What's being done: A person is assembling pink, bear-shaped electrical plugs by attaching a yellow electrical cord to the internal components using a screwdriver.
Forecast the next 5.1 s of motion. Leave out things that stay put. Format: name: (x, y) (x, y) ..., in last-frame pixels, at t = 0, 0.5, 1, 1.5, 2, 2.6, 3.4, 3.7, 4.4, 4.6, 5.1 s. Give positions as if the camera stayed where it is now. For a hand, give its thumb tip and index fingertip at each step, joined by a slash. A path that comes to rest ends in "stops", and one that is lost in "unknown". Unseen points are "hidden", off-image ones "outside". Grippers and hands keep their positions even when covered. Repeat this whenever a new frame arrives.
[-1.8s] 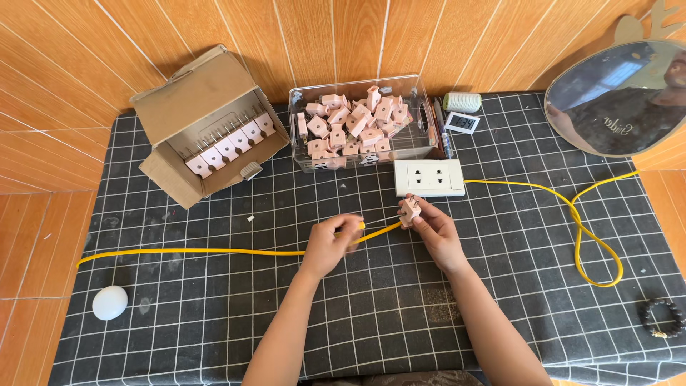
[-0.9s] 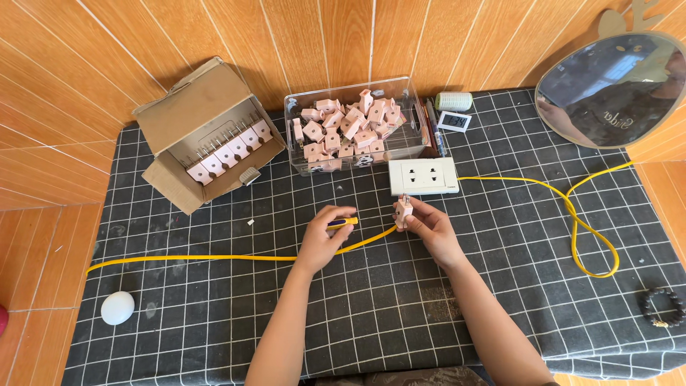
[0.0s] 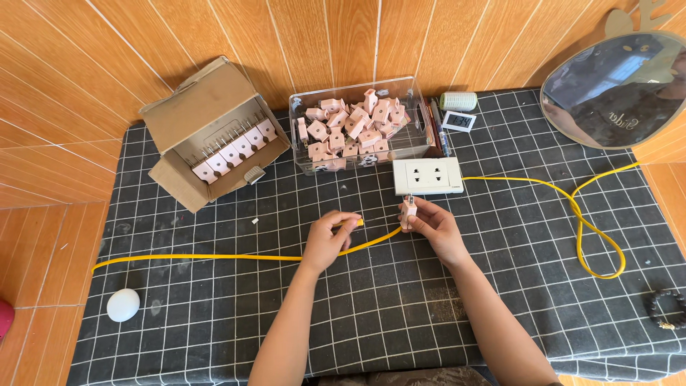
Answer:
left hand: (354, 220)/(360, 216) (350, 223)/(352, 216) (357, 227)/(361, 222) (356, 228)/(357, 218) (362, 231)/(366, 224) (357, 232)/(363, 214) (358, 228)/(360, 212) (353, 221)/(359, 223) (359, 229)/(361, 218) stops

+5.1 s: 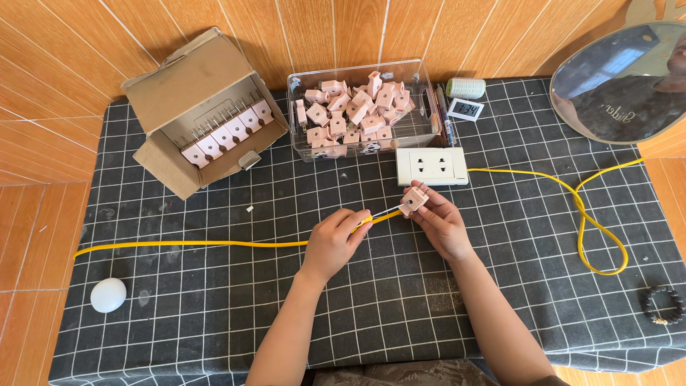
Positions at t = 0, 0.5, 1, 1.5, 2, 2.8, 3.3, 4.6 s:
yellow and blue screwdriver: (366, 220) (362, 218) (357, 216) (346, 212) (361, 218) (369, 233) stops
pink plug shell half: (414, 200) (413, 202) (411, 203) (411, 203) (421, 203) (429, 223) stops
left hand: (365, 225)/(370, 214) (356, 212)/(361, 219) (357, 217)/(363, 206) (341, 204)/(347, 214) (367, 224)/(366, 215) (371, 238)/(373, 230) stops
right hand: (418, 210)/(414, 182) (415, 212)/(415, 185) (414, 212)/(413, 187) (406, 211)/(411, 193) (420, 211)/(419, 194) unknown

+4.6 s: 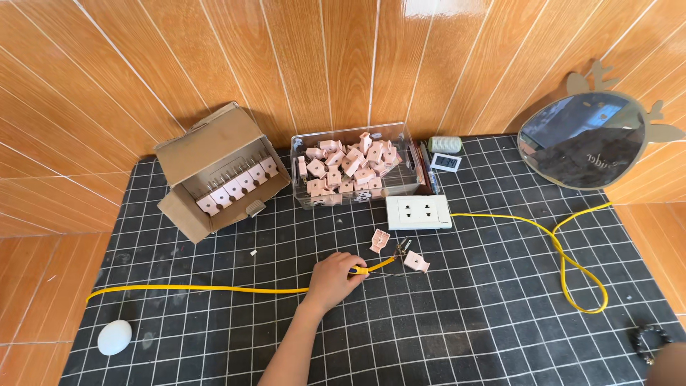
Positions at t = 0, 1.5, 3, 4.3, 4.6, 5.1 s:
yellow and blue screwdriver: (360, 270) (363, 268) (361, 269) (353, 257) (349, 249) (346, 255)
white power socket block: (418, 212) (434, 205) stops
left hand: (364, 276)/(365, 268) (364, 275)/(365, 267) (363, 274)/(365, 267) (360, 265)/(359, 254) (352, 254)/(354, 244) (348, 260)/(349, 250)
right hand: (624, 238)/(638, 187) (430, 226)/(418, 203) (421, 174)/(425, 163) (413, 235)/(410, 235) (395, 258)/(392, 249) (396, 250)/(393, 246)

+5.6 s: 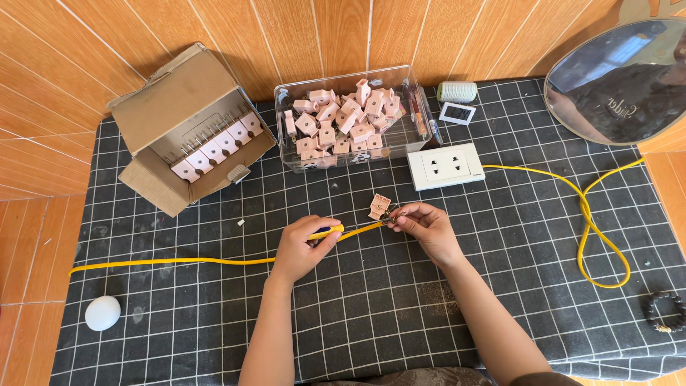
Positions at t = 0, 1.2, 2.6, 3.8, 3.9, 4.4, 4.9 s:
yellow and blue screwdriver: (336, 228) (337, 230) (336, 229) (349, 238) (350, 239) (355, 244) (354, 231)
metal plug prong: hidden hidden hidden (395, 246) (397, 249) (402, 249) (403, 220)
left hand: (339, 232)/(342, 223) (343, 234)/(345, 224) (343, 235)/(342, 224) (352, 242)/(358, 233) (354, 244)/(360, 234) (364, 251)/(367, 242) (360, 237)/(361, 221)
right hand: (399, 218)/(398, 215) (395, 220)/(393, 216) (399, 216)/(397, 211) (397, 237)/(388, 225) (396, 243)/(387, 234) (398, 239)/(393, 232) (409, 207)/(401, 205)

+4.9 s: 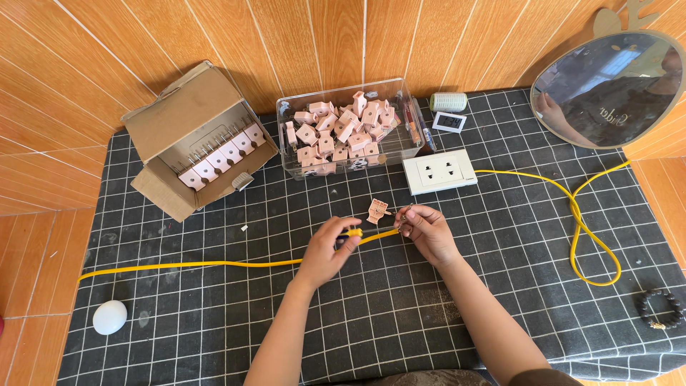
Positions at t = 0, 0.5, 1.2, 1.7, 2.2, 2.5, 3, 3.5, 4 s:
metal plug prong: (401, 220) (401, 219) (402, 216) (399, 216) (400, 217) (402, 217) (403, 223) (411, 219) (410, 207)
left hand: (360, 238)/(361, 223) (350, 234)/(353, 223) (347, 230)/(356, 228) (344, 226)/(353, 230) (355, 232)/(355, 232) (360, 248)/(362, 239) (358, 243)/(358, 237) (357, 243)/(358, 237) (356, 233)/(354, 232)
right hand: (407, 211)/(400, 209) (407, 211)/(400, 209) (404, 213)/(402, 214) (402, 214)/(399, 214) (401, 214)/(398, 214) (404, 213)/(400, 215) (406, 217)/(404, 224) (414, 212)/(409, 214) (413, 207)/(411, 202)

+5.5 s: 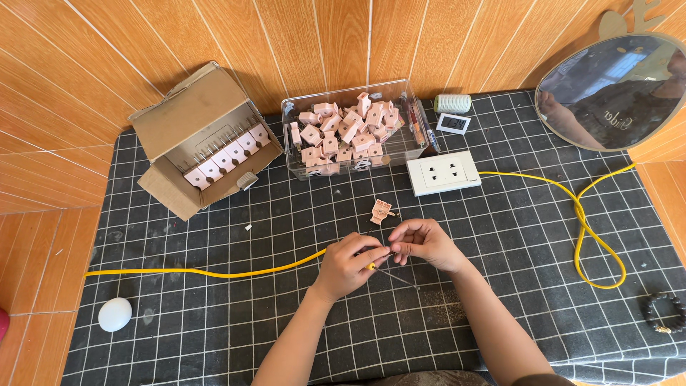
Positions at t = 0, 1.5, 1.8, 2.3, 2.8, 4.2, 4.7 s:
yellow and blue screwdriver: (372, 267) (353, 259) (365, 271) (368, 269) (367, 267) (368, 232) (370, 235)
pink plug shell half: hidden (402, 236) (395, 255) (394, 258) (394, 257) (415, 210) (412, 211)
metal plug prong: (390, 251) (377, 236) (390, 253) (392, 256) (391, 256) (416, 207) (414, 206)
left hand: (382, 253)/(389, 250) (367, 239)/(374, 237) (380, 252)/(388, 252) (380, 252)/(386, 254) (378, 249)/(384, 248) (367, 240)/(366, 229) (369, 242)/(369, 235)
right hand: (392, 249)/(389, 240) (397, 241)/(387, 230) (391, 266)/(379, 252) (391, 268)/(377, 252) (391, 262)/(378, 250) (410, 213)/(411, 200) (408, 215)/(408, 200)

